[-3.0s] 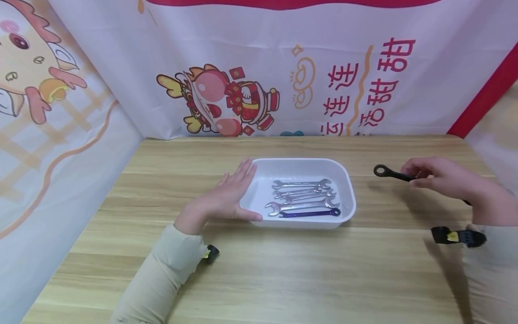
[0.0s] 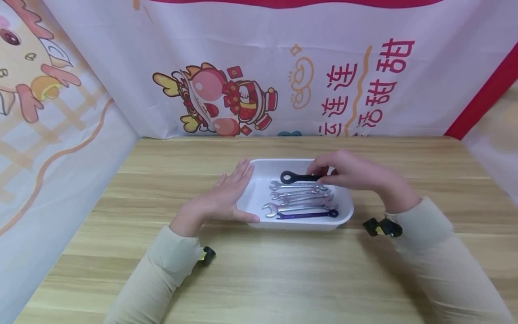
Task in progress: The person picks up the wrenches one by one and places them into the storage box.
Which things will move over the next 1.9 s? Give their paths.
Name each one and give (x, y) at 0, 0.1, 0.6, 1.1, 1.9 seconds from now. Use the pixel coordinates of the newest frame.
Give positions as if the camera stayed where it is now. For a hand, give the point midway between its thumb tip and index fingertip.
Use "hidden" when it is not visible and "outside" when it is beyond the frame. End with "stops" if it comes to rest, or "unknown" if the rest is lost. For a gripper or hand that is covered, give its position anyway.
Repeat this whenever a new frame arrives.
black ring-end wrench: (325, 179) (320, 181) (308, 183) (299, 188) hidden
right hand: (307, 180) (304, 182) (291, 184) (280, 190) unknown

